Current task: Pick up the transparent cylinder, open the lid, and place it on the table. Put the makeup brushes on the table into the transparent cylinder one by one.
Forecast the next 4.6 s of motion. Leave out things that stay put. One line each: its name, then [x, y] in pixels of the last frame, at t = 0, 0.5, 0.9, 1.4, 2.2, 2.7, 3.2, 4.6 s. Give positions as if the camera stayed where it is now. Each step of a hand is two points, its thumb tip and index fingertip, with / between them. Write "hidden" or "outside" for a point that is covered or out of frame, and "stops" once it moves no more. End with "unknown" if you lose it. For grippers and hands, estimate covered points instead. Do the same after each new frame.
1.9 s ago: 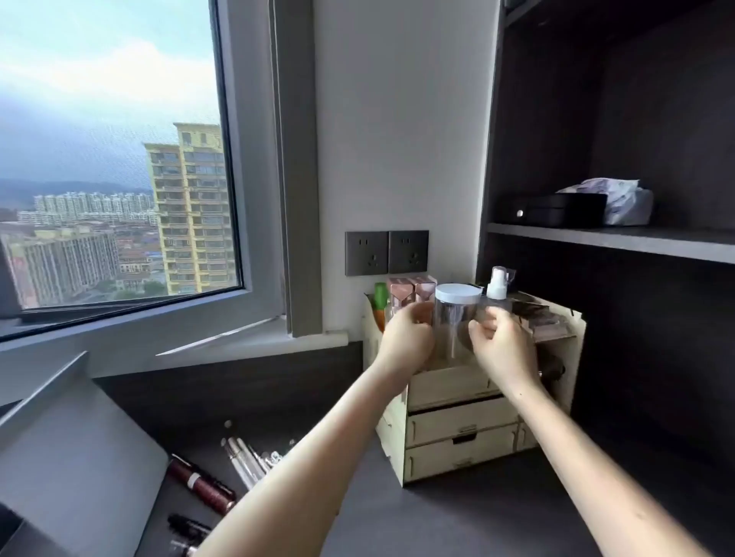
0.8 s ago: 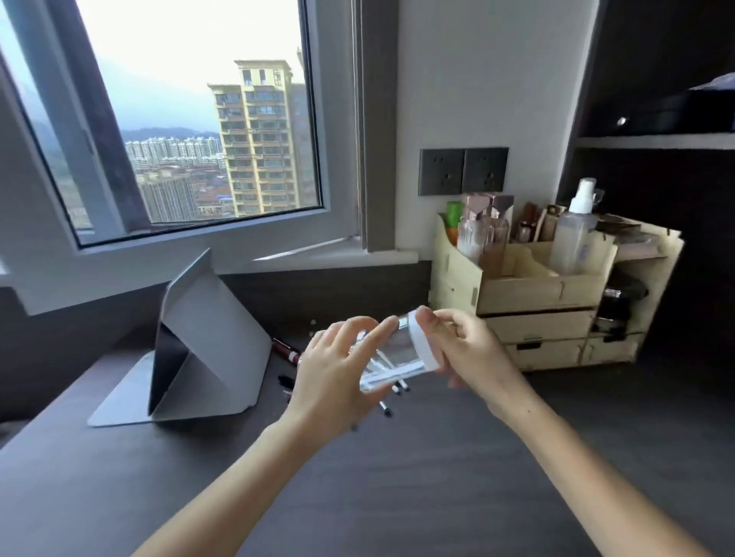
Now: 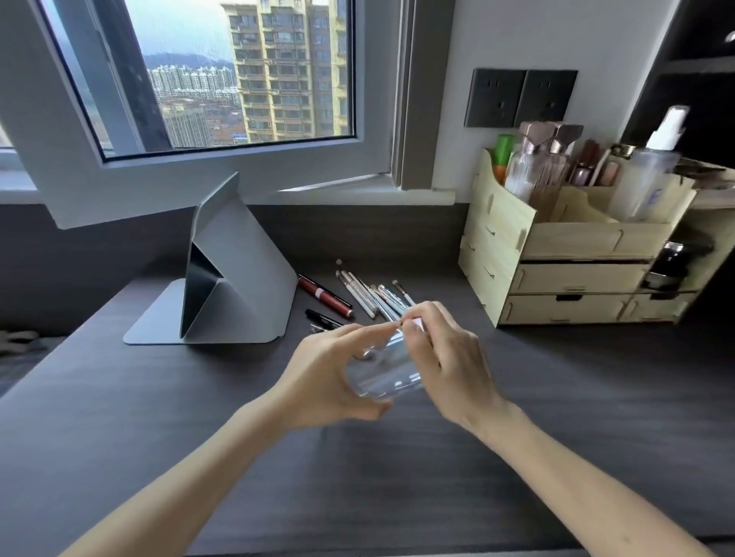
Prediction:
transparent plastic cylinder: [379, 368] [300, 298] [289, 296] [260, 300] [305, 311] [277, 295] [298, 307] [281, 296]
white round lid: [418, 333] [476, 342] [452, 351] stops
gold makeup pen: hidden [349, 342] [349, 342] [339, 318] [336, 295] [283, 301] [291, 317] hidden
thick black makeup pen: [325, 320] [325, 320] [325, 320] [325, 320] [325, 320] [324, 336] [378, 249] [274, 308]
red makeup tube: [326, 299] [326, 299] [326, 299] [326, 299] [326, 299] [326, 299] hidden [372, 254]
left hand: [390, 405]/[401, 319] [327, 308]/[293, 250] [309, 299]/[271, 257] [286, 306]/[246, 265] [329, 343]/[305, 275] [307, 324]/[269, 263] [315, 340]/[291, 273] [301, 327]/[267, 267]
right hand: [403, 320]/[402, 328] [454, 348]/[480, 326] [431, 344]/[438, 340] [365, 330]/[373, 334] [336, 292]/[333, 300] [309, 339]/[326, 330] [366, 250]/[367, 251] [354, 277]/[354, 283]

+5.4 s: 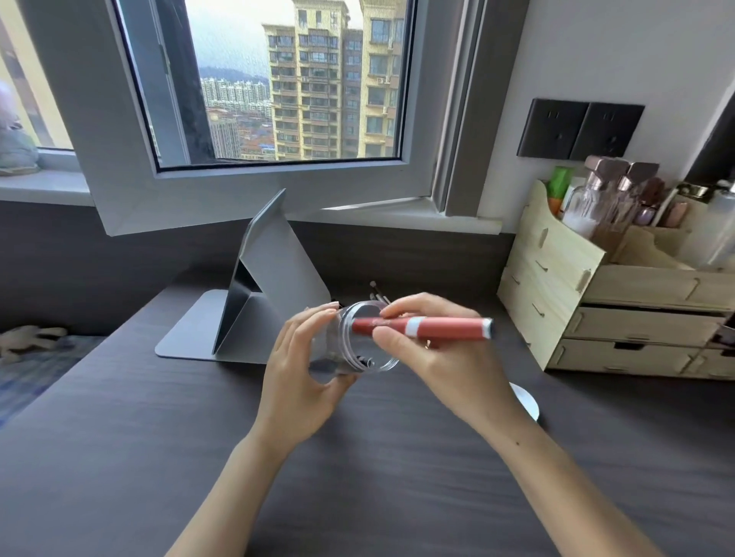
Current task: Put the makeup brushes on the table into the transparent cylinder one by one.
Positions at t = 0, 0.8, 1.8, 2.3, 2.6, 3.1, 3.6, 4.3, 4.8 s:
transparent plastic cylinder: [342, 341] [340, 352] [345, 341] [331, 332] [320, 323] [323, 326] [345, 346] [349, 341] [342, 339]
thick black makeup pen: hidden [347, 375] [338, 368] [329, 358] [319, 349] [323, 353] [349, 374] [345, 369] [341, 365]
red makeup tube: [423, 328] [351, 361] [352, 357] [355, 331] [345, 320] [351, 324] hidden hidden hidden
thin black makeup pencil: [355, 311] [355, 311] [355, 311] [355, 311] [380, 300] [414, 284] [393, 324] [366, 348] [365, 340]
silver makeup pen: [440, 335] [440, 335] [440, 335] [440, 335] [440, 335] hidden hidden [440, 336] [448, 299]
left hand: [367, 362]/[338, 306] [362, 380]/[350, 319] [362, 375]/[341, 311] [354, 364]/[322, 305] [348, 356]/[313, 298] [345, 360]/[313, 303] [370, 377]/[345, 316] [367, 378]/[343, 313] [363, 374]/[334, 313]
right hand: [374, 326]/[383, 327] [380, 346]/[373, 345] [402, 310]/[396, 307] [431, 285]/[404, 307] [370, 321]/[372, 322] [405, 298]/[401, 300] [379, 331]/[374, 335] [456, 332]/[452, 339] [452, 309]/[447, 329]

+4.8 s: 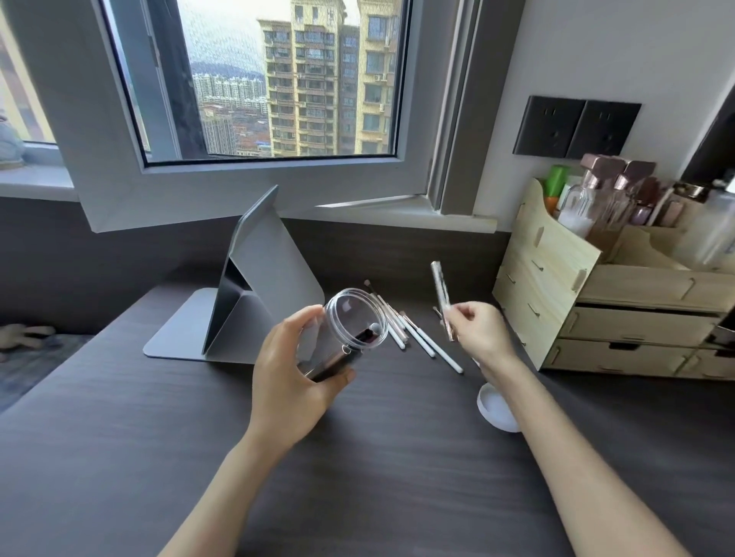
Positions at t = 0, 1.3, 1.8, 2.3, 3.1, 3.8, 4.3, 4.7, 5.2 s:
transparent plastic cylinder: [334, 339] [317, 326] [318, 328] [339, 342] [340, 347] [326, 335] [338, 345] [335, 344] [334, 339]
thin black makeup pencil: [356, 341] [339, 325] [341, 324] hidden hidden hidden hidden hidden hidden
pale pink makeup pen: [394, 322] [394, 322] [385, 312] [460, 275] [348, 345] hidden hidden hidden hidden
white makeup brush with pale tip: [393, 332] [393, 332] [393, 332] hidden hidden [382, 295] [400, 311] [343, 344] hidden
long white makeup brush with dark tip: [388, 309] [388, 309] [388, 309] [388, 309] [388, 309] [388, 309] [388, 309] [388, 309] [379, 297]
white makeup brush with brown tip: hidden [447, 319] [444, 334] stops
left hand: [355, 375]/[326, 312] [350, 365]/[313, 306] [348, 367]/[317, 307] [358, 378]/[333, 316] [358, 382]/[337, 318] [347, 369]/[317, 307] [358, 388]/[335, 312] [351, 381]/[330, 309] [353, 375]/[325, 312]
right hand: [446, 309]/[441, 328] [440, 325]/[432, 334] [403, 326]/[405, 323] [397, 305]/[401, 307] [381, 300]/[366, 318] [383, 307]/[380, 308] [387, 314]/[382, 314] [430, 292]/[416, 305] [393, 302]/[391, 301]

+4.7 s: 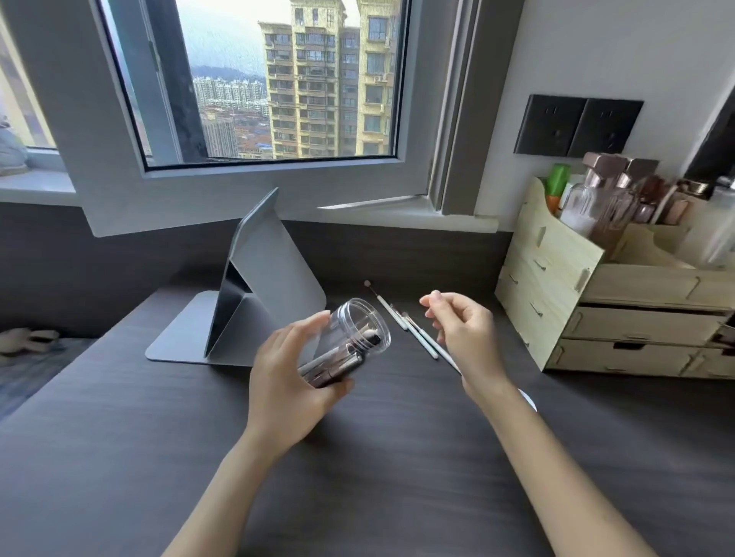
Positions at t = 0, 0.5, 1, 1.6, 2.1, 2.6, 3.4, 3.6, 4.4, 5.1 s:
long white makeup brush with dark tip: [387, 306] [381, 299] [436, 249] [335, 352] hidden hidden hidden hidden hidden hidden
fine-tipped white makeup brush: [416, 333] [416, 333] [416, 333] [416, 333] [407, 328] [421, 274] [341, 352] hidden hidden hidden
white and rose-gold makeup brush: [433, 342] [433, 342] [433, 342] [433, 342] hidden hidden [423, 331] [419, 319] [350, 350] hidden
white makeup brush with brown tip: [445, 337] [445, 337] [445, 337] [445, 337] [445, 337] [445, 337] [445, 337] hidden hidden [457, 307]
right hand: [432, 294]/[417, 307] [395, 303]/[393, 303] [414, 270]/[418, 264] [431, 285]/[402, 304] [410, 326]/[419, 321] [403, 284]/[405, 280] [429, 330]/[436, 327] [428, 318]/[433, 320] [420, 300]/[386, 313] [459, 305]/[457, 309]

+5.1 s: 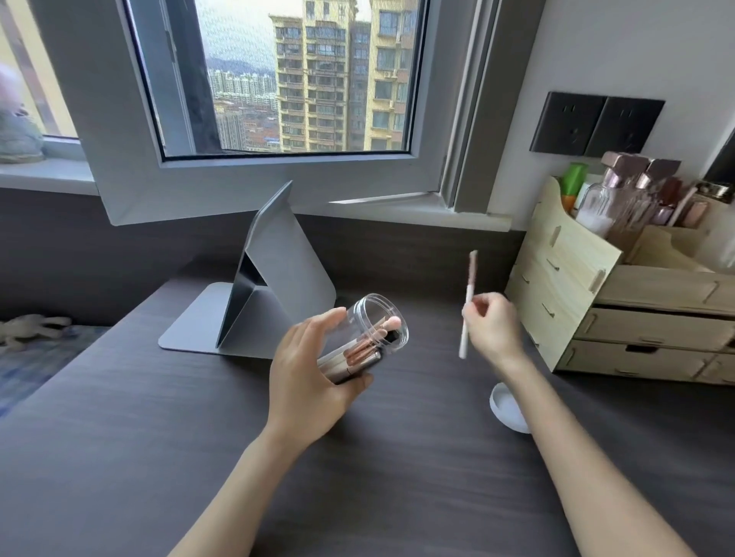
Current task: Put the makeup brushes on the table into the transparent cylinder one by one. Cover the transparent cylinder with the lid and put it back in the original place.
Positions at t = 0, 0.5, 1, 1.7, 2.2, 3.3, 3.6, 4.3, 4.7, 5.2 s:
transparent plastic cylinder: [354, 342] [357, 344] [354, 340] [370, 350] [364, 354] [378, 390] [376, 389] [378, 397] [380, 404] [404, 405]
white round lid: [513, 408] [513, 408] [513, 408] [486, 330] [405, 314] [421, 328] [407, 308] [407, 323] [399, 325] [441, 345]
gold makeup pen: hidden hidden hidden hidden hidden hidden hidden [396, 423] [398, 431] [397, 453]
white makeup brush with brown tip: [469, 304] [394, 307] [366, 333] hidden hidden hidden hidden hidden hidden hidden
left hand: [370, 376]/[346, 312] [375, 381]/[351, 312] [373, 379]/[346, 313] [391, 388]/[365, 318] [392, 391]/[369, 317] [407, 402]/[387, 341] [402, 401]/[383, 338] [404, 406]/[391, 340] [400, 410]/[396, 346] [430, 423]/[415, 346]
right hand: [470, 303]/[468, 307] [390, 305]/[383, 309] [451, 324]/[457, 313] [503, 333]/[471, 291] [412, 333]/[431, 326] [439, 296]/[394, 264] [417, 315]/[401, 268] [403, 340]/[385, 317] [387, 332]/[372, 305] [413, 327]/[399, 278]

